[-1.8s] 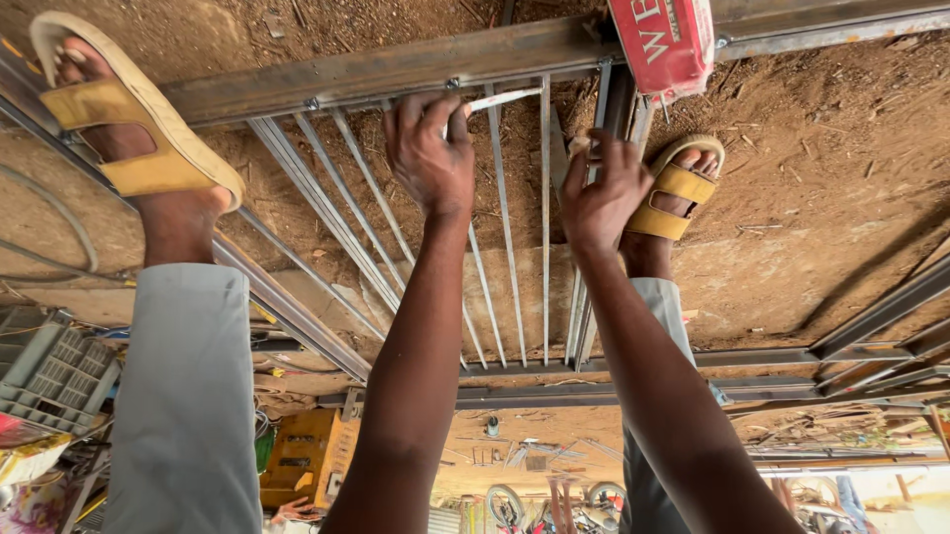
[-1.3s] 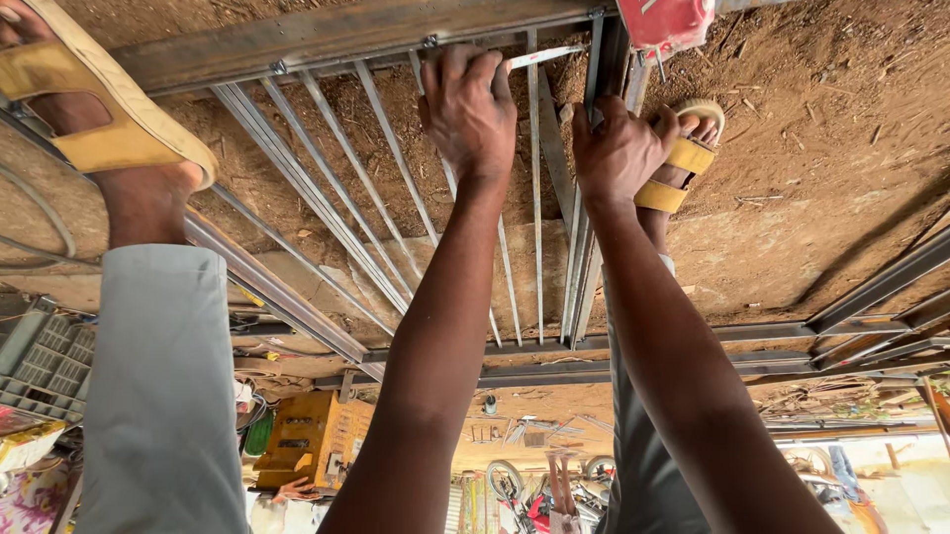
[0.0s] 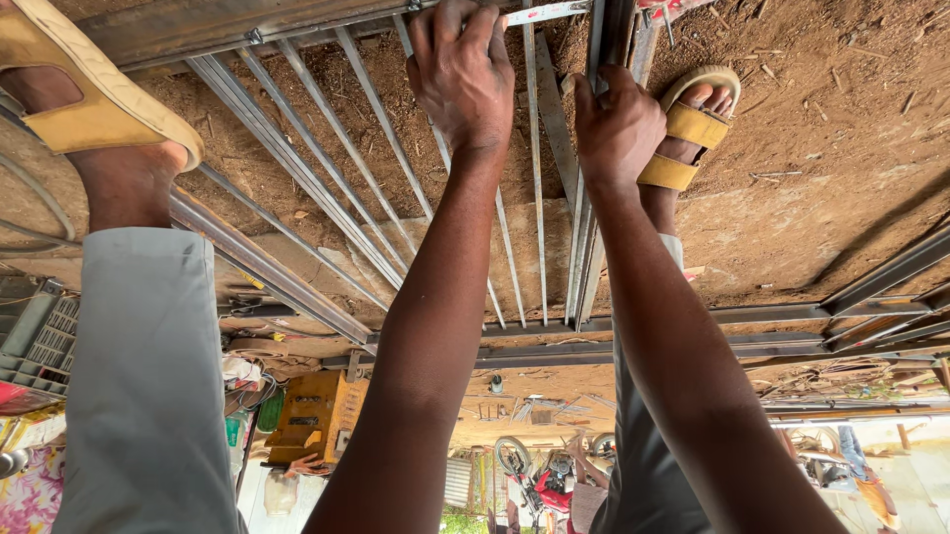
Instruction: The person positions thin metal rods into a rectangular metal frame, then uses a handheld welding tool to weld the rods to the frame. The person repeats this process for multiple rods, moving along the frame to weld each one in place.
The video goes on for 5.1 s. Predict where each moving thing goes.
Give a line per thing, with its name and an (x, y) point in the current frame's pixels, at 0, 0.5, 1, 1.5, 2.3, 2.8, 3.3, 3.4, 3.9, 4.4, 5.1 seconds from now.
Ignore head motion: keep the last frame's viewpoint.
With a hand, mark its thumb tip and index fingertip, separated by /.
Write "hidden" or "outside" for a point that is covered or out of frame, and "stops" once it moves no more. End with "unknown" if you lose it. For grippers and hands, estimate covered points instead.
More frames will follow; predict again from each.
small tape measure: (502, 21) (501, 21) (504, 20) (505, 20) (423, 122) outside hidden hidden hidden hidden hidden
left hand: (504, 13)/(490, 9) (506, 16)/(488, 9) (503, 13)/outside (505, 13)/outside (444, 99)/(424, 73) outside (523, 532)/(517, 532) (521, 522)/(517, 518) (780, 492)/(786, 481) outside outside
right hand: (579, 62)/(597, 69) (527, 97)/(539, 88) (532, 80)/(535, 86) (534, 86)/(538, 92) (577, 134)/(582, 109) outside outside outside outside (601, 509)/(583, 470) (602, 485)/(571, 441)

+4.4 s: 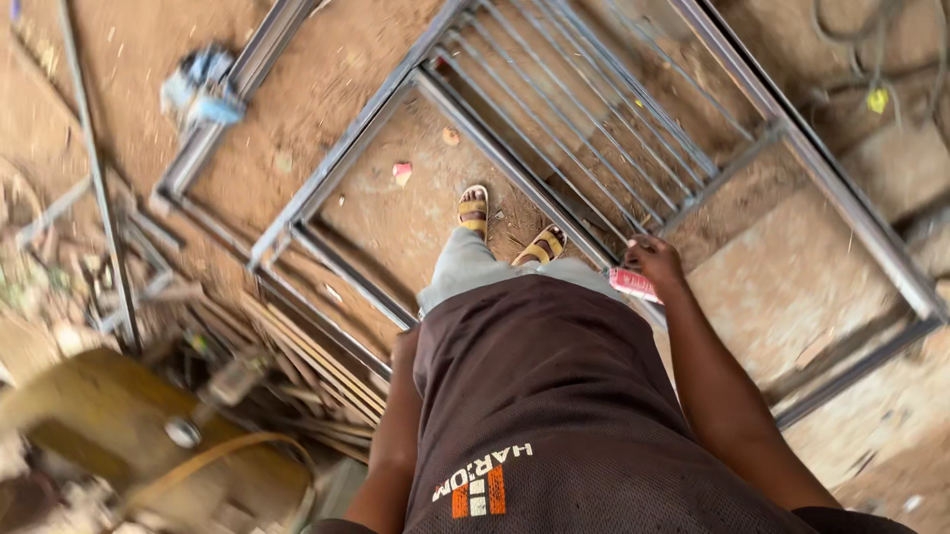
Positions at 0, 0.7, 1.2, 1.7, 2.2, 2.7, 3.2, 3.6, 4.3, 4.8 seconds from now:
small tape measure: hidden hidden (382, 177) (443, 253) (488, 242) (501, 226) (515, 209) (523, 182) (443, 374) (388, 372)
left hand: (424, 311)/(420, 327) (470, 346)/(463, 358) (391, 158)/(392, 166) (429, 226)/(443, 237) (488, 220)/(478, 237) unknown
right hand: (627, 240)/(627, 235) (619, 237)/(621, 225) (675, 158)/(682, 147) (709, 8)/(721, 1) outside unknown

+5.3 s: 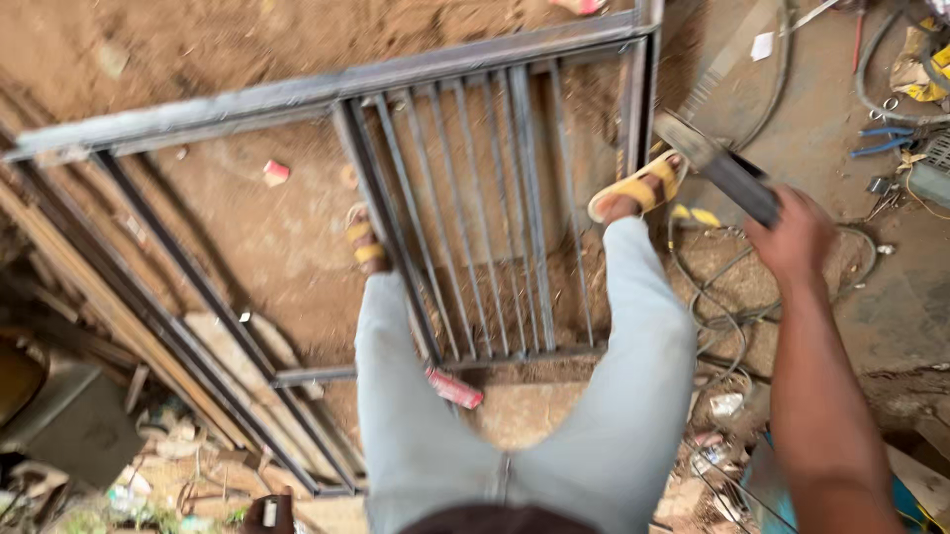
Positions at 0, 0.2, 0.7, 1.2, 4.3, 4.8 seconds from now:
small tape measure: (270, 513) (317, 388) (448, 254) (449, 230) hidden hidden
welding electrode holder: (723, 171) (655, 82) hidden hidden hidden hidden
thin metal rod: (478, 223) (478, 223) (478, 223) (478, 223) (486, 208) (485, 203)
left hand: (282, 463)/(254, 477) (338, 372)/(318, 372) (460, 243)/(454, 249) (461, 215)/(457, 225) unknown
right hand: (742, 224)/(769, 205) (698, 126)/(715, 101) (604, 207)/(609, 209) (571, 147)/(572, 142) (480, 146)/(480, 140) (480, 147)/(478, 145)

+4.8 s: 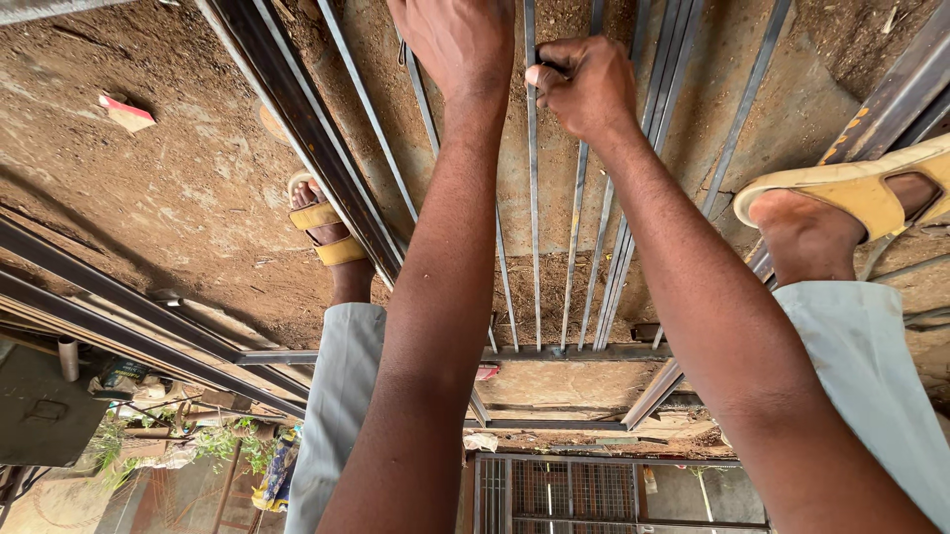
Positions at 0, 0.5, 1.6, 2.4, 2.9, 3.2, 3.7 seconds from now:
welding electrode holder: hidden hidden hidden hidden hidden (737, 234) (691, 199)
thin metal rod: (533, 163) (532, 160) (532, 150) (532, 62) (533, 66) stops
right hand: (538, 63)/(534, 55) (533, 72)/(535, 51) (533, 77)/(533, 59) outside (780, 87)/(828, 48) (703, 279)/(752, 216) (658, 278)/(682, 219)

